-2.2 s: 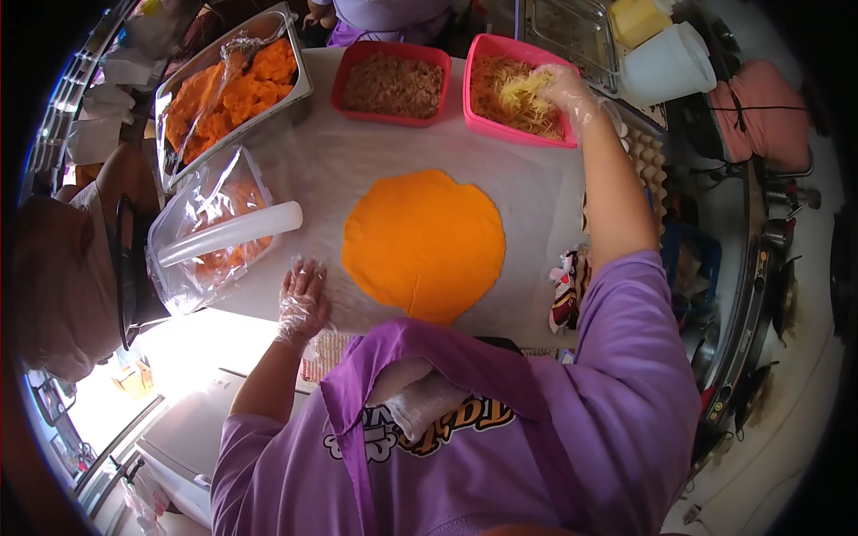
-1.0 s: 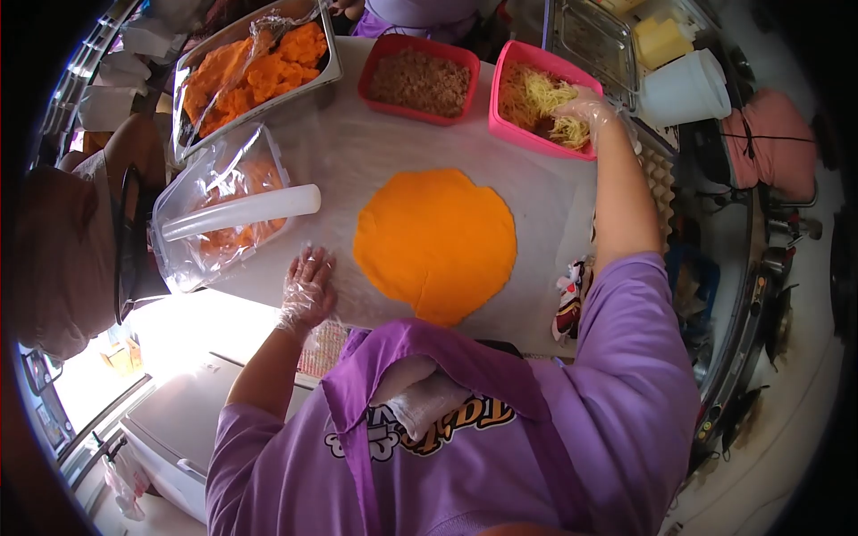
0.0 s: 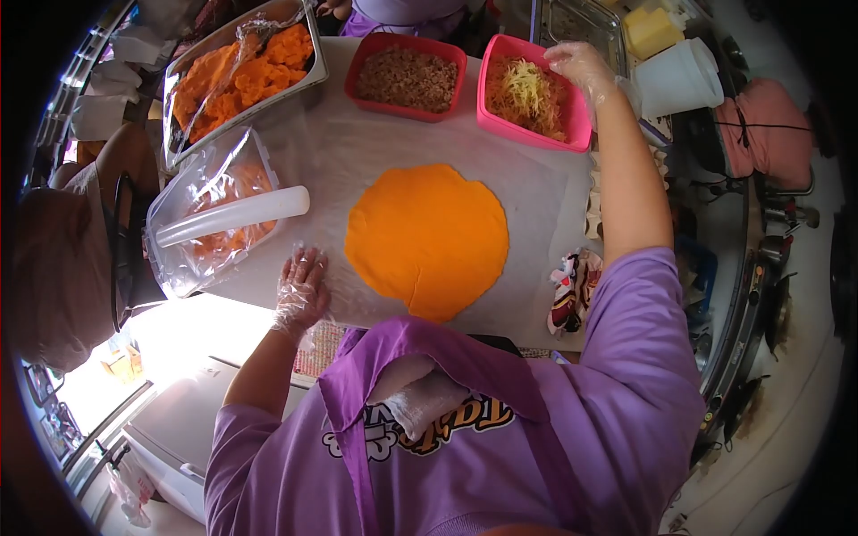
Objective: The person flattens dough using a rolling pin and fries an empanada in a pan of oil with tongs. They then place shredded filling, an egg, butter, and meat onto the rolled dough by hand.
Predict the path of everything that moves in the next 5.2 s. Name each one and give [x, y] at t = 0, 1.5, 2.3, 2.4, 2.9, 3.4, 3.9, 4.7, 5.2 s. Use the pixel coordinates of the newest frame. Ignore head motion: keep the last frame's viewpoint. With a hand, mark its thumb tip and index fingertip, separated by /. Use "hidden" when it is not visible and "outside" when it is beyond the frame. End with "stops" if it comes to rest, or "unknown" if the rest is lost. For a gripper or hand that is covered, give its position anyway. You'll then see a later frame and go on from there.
right hand: [547, 71]/[539, 55] [558, 77]/[561, 59] [534, 51]/[534, 43] [535, 49]/[540, 41] [550, 49]/[540, 32] [545, 69]/[545, 59] [547, 137]/[543, 116] [548, 111]/[546, 102] [521, 82]/[524, 67]

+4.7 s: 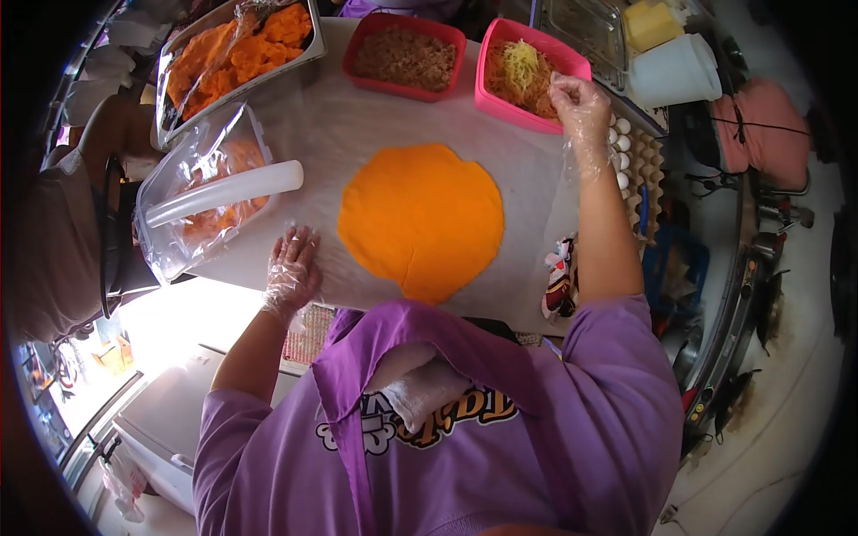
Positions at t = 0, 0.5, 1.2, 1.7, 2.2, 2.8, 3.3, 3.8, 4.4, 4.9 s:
handful of shredded filling: hidden [524, 67] [557, 60] [425, 202] [419, 215] [417, 217] [417, 217] [417, 217] [422, 219] [419, 213]
handful of shredded filling: hidden hidden hidden hidden hidden hidden [540, 63] [424, 214] hidden hidden
left hand: [311, 267]/[315, 235] [311, 269]/[313, 236] [312, 267]/[314, 234] [312, 265]/[316, 236] [314, 265]/[316, 235] [315, 268]/[314, 237] [313, 266]/[313, 237] [314, 267]/[314, 237] [349, 272]/[347, 241] [389, 248]/[389, 223]
right hand: [547, 93]/[546, 85] [520, 65]/[524, 51] [554, 54]/[556, 49] [422, 211]/[420, 189] [433, 209]/[430, 205] [508, 69]/[518, 61] [532, 59]/[540, 52] [428, 229]/[422, 207] [441, 223]/[435, 213] [424, 240]/[430, 218]

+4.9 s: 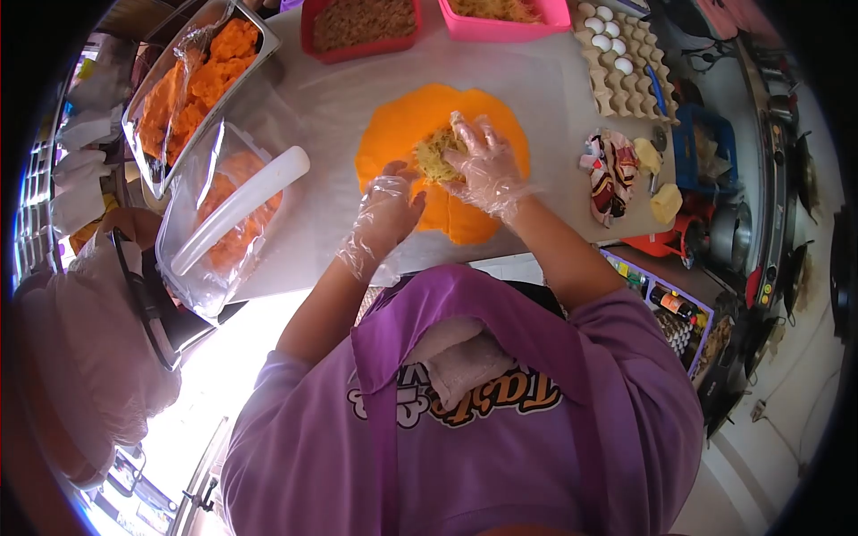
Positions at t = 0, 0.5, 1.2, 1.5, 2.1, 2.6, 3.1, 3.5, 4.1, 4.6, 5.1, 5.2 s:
left hand: [420, 197]/[411, 174] [419, 185]/[417, 155] [423, 185]/[419, 154] [419, 182]/[413, 155] [418, 174]/[409, 139] [446, 181]/[446, 152] [443, 187]/[441, 160] [421, 183]/[417, 160] [417, 163]/[411, 138] [416, 193]/[419, 169] [432, 227]/[427, 203] [425, 229]/[418, 206]
right hand: [453, 178]/[451, 154] [452, 183]/[449, 158] [442, 182]/[446, 157] [449, 165]/[442, 150] [450, 149]/[447, 126] [459, 179]/[454, 153] [478, 156]/[472, 146] [485, 153]/[479, 151] [472, 144]/[465, 135] [520, 136]/[520, 118] [613, 56]/[620, 57] [615, 53]/[621, 55]

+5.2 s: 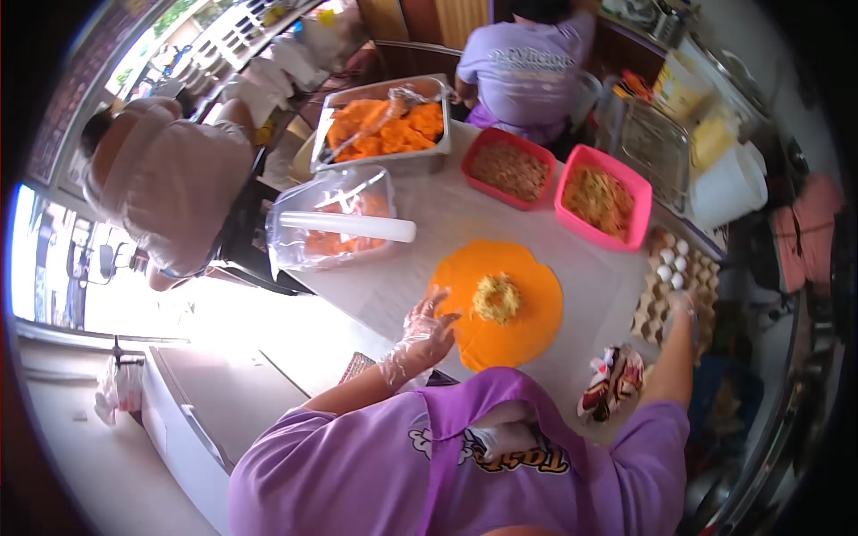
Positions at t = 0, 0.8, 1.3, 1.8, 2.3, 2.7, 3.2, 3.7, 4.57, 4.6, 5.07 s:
white egg: [677, 281] [369, 211] [357, 222] [472, 260] [510, 275] [514, 274] [507, 284] stops
left hand: [449, 332]/[456, 315] [372, 247]/[382, 242] [374, 255]/[388, 248] [451, 254]/[461, 244] [501, 277]/[511, 272] [510, 274]/[516, 265] [508, 296]/[516, 280] [506, 285]/[509, 282] [505, 292]/[505, 280] [505, 293]/[505, 280] [504, 286]/[508, 286]
right hand: [672, 285]/[677, 289] [376, 228]/[369, 200] [367, 232]/[356, 206] [481, 254]/[474, 248] [514, 276]/[507, 269] [516, 272]/[508, 267] [504, 290]/[506, 274] stops

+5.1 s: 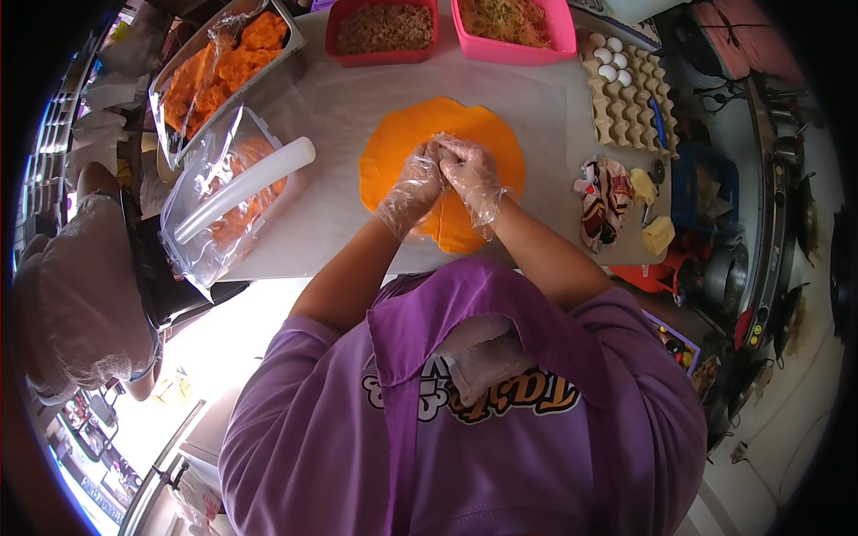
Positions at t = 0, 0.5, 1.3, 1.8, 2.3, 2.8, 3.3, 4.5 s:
white egg: [441, 150] [442, 152] [434, 134] [397, 134] [328, 301] hidden hidden hidden
left hand: [444, 148]/[447, 147] [432, 153]/[439, 147] [428, 131]/[436, 131] [378, 120]/[403, 113] [312, 292]/[328, 281] [329, 275]/[334, 268] [351, 252]/[352, 246] [361, 271]/[352, 262]
right hand: [444, 159]/[439, 139] [453, 158]/[440, 140] [460, 128]/[443, 126] [452, 120]/[444, 118] [465, 173]/[466, 169] [471, 134]/[464, 122] [468, 128]/[467, 123] [468, 126]/[467, 120]

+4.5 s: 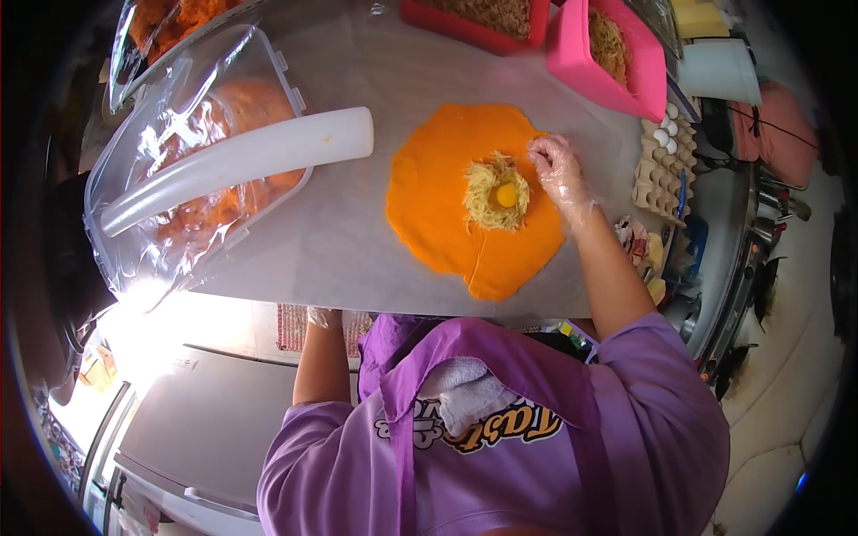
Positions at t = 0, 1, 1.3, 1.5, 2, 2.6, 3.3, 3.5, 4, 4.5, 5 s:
left hand: [340, 285]/[329, 272] [308, 321]/[298, 307] [308, 318]/[304, 304] [317, 313]/[315, 302] [312, 306]/[311, 298] [308, 307]/[311, 300] [362, 317]/[359, 313] [359, 319]/[355, 315] [352, 327]/[347, 325] [373, 336]/[362, 334] [363, 349]/[347, 349]
right hand: [531, 153]/[532, 145] [491, 132]/[494, 133] [593, 296]/[593, 292] [598, 331]/[596, 325] [477, 122]/[473, 109] [513, 136]/[512, 140] [589, 329]/[590, 327] [578, 301]/[573, 283] [585, 330]/[578, 317] [607, 349]/[595, 335] [569, 357]/[569, 349]

